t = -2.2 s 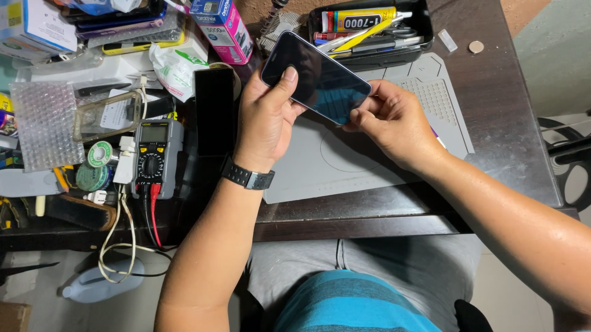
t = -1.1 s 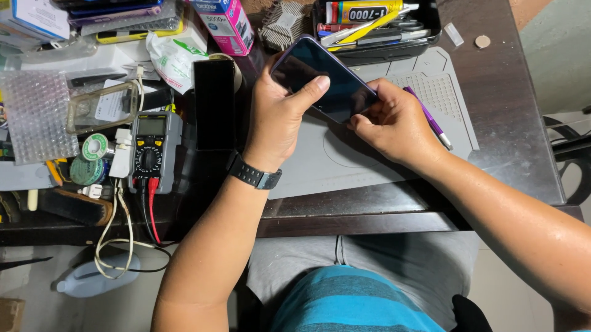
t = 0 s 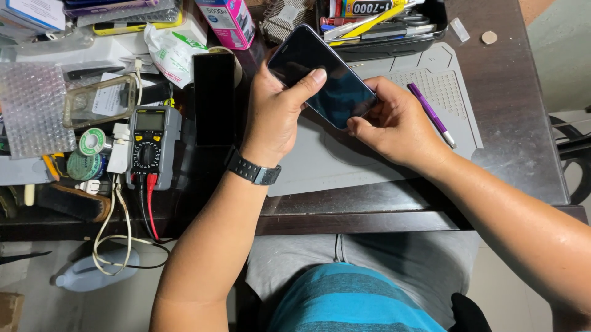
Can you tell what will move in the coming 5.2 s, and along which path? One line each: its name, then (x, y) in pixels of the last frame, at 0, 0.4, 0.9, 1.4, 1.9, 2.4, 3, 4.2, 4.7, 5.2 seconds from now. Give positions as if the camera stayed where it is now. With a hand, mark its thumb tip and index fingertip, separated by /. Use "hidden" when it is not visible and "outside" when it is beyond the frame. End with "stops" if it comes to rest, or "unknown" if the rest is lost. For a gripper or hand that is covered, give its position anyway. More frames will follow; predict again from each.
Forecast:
purple-edged smartphone: (322, 77) (324, 68) (314, 68) (320, 73) (318, 67) (317, 67) (319, 69) (323, 77) (319, 77) (317, 76)
left hand: (324, 72)/(306, 44) (345, 84)/(328, 62) (334, 70)/(319, 59) (332, 68)/(319, 62) (336, 69)/(319, 55) (344, 71)/(330, 59) (344, 77)/(331, 61) (351, 83)/(338, 72) (342, 83)/(327, 67) (339, 79)/(322, 63)
right hand: (349, 122)/(349, 98) (353, 122)/(349, 91) (352, 116)/(352, 100) (355, 111)/(355, 105) (358, 106)/(356, 103) (365, 99)/(358, 98) (368, 96)/(359, 97) (371, 94)/(364, 93) stops

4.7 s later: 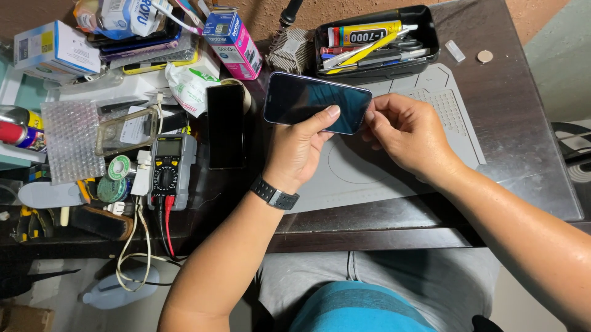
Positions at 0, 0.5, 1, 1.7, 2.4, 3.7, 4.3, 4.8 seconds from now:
purple-edged smartphone: (318, 103) (316, 102) (316, 103) (313, 102) (318, 103) (313, 104) (326, 109) (340, 93)
left hand: (339, 108)/(325, 94) (336, 105)/(320, 91) (336, 100)/(321, 90) (335, 101)/(319, 91) (343, 106)/(329, 89) (327, 111)/(325, 87) (344, 118)/(336, 95) (304, 84)/(293, 72)
right hand: (369, 115)/(362, 114) (366, 119)/(361, 115) (367, 116)/(360, 115) (364, 122)/(359, 115) (370, 116)/(360, 117) (363, 133)/(361, 131) (356, 134)/(357, 131) (370, 110)/(374, 115)

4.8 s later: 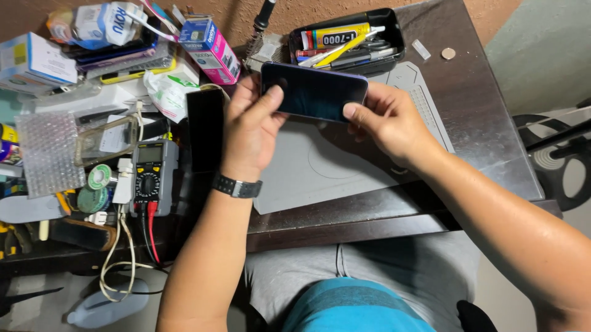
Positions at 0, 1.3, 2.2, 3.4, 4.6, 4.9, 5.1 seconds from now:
purple-edged smartphone: (314, 92) (311, 147) (315, 149) (316, 151) (325, 152) (325, 149) (328, 153)
purple craft knife: hidden (402, 120) (402, 123) (416, 110) (419, 122) (427, 119) (413, 135)
left hand: (278, 85)/(267, 74) (338, 166)/(340, 122) (345, 162)/(345, 129) (350, 163)/(350, 129) (361, 164)/(366, 127) (361, 159)/(363, 120) (363, 167)/(368, 125)
right hand: (343, 108)/(347, 112) (397, 120)/(382, 117) (414, 141)/(413, 128) (392, 122)/(404, 123) (390, 133)/(393, 130) (400, 127)/(405, 124) (386, 142)/(395, 132)

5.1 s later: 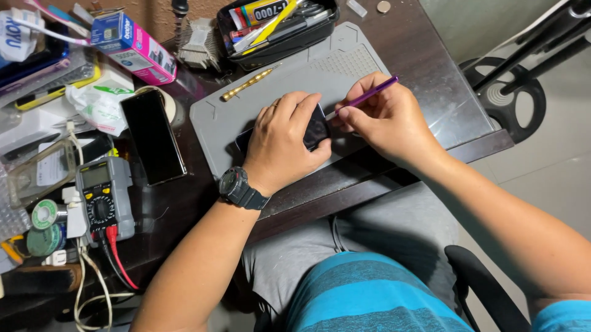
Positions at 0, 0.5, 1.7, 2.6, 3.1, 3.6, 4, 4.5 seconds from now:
purple-edged smartphone: (284, 135) (287, 140) (287, 142) (292, 143) (291, 141) (293, 145) stops
purple craft knife: (364, 97) (375, 104) (366, 114) (338, 91) stops
clear suction cup with metal ring: (358, 127) (358, 127) (358, 127) (358, 127) (358, 127) (353, 107) (320, 113) (300, 115)
left hand: (324, 141)/(318, 97) (327, 147)/(322, 105) (328, 148)/(322, 108) (326, 154)/(322, 113) (316, 129)/(312, 105) (307, 117)/(311, 99) (329, 129)/(311, 92) (292, 100)/(290, 111)
right hand: (339, 111)/(346, 98) (346, 117)/(353, 107) (337, 125)/(341, 115) (359, 102)/(361, 90) (364, 125)/(353, 114) (358, 99)/(353, 93) (320, 101)/(310, 102) (299, 131)/(295, 122)

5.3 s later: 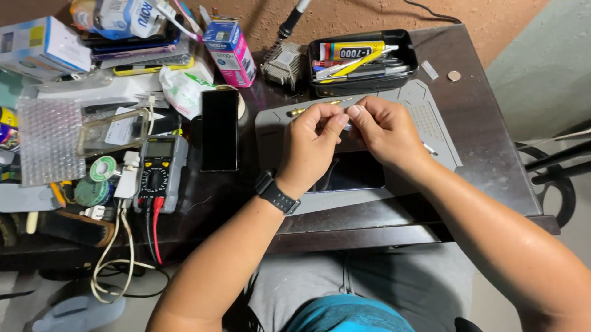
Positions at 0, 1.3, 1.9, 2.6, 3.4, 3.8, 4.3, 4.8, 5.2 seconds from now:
clear suction cup with metal ring: (348, 120) (342, 113) (348, 122) (345, 126) (348, 116) (348, 116) (342, 111) (359, 106) (367, 109)
left hand: (343, 114)/(343, 115) (328, 106)/(333, 111) (336, 112)/(339, 117) (334, 111)/(346, 117) (339, 110)/(348, 109) (338, 111)/(344, 111) (335, 108)/(341, 106) (362, 120)/(337, 130) (371, 152)/(367, 161)
right hand: (351, 106)/(349, 123) (352, 108)/(346, 92) (350, 104)/(352, 118) (341, 114)/(352, 122) (341, 116)/(352, 110) (355, 106)/(353, 111) (349, 119)/(343, 99) (365, 100)/(366, 84) (378, 100)/(368, 99)

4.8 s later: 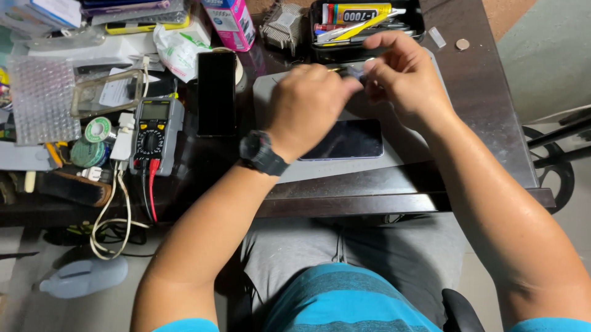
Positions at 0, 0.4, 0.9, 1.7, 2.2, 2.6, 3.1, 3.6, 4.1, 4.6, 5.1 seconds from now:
clear suction cup with metal ring: (358, 70) (366, 73) (372, 60) (378, 53) (383, 49) (397, 44) (398, 44) (394, 45) (393, 38) (377, 146) (369, 144)
left hand: (361, 84)/(334, 95) (368, 118)/(363, 128) (386, 134)/(377, 114) (366, 99)/(355, 102) (357, 99)/(351, 100) (361, 106)/(334, 116) (365, 164)/(373, 131) (365, 165)/(373, 119) (365, 153)/(374, 132) (352, 166)/(360, 118) (352, 166)/(360, 122)
right hand: (365, 63)/(366, 46) (378, 64)/(367, 62) (369, 56)/(381, 59) (375, 46)/(389, 52) (383, 40)/(394, 47) (399, 33)/(409, 41) (399, 33)/(410, 39) (395, 34)/(405, 44) (391, 40)/(401, 36) (386, 148)/(380, 140) (376, 145)/(375, 142)

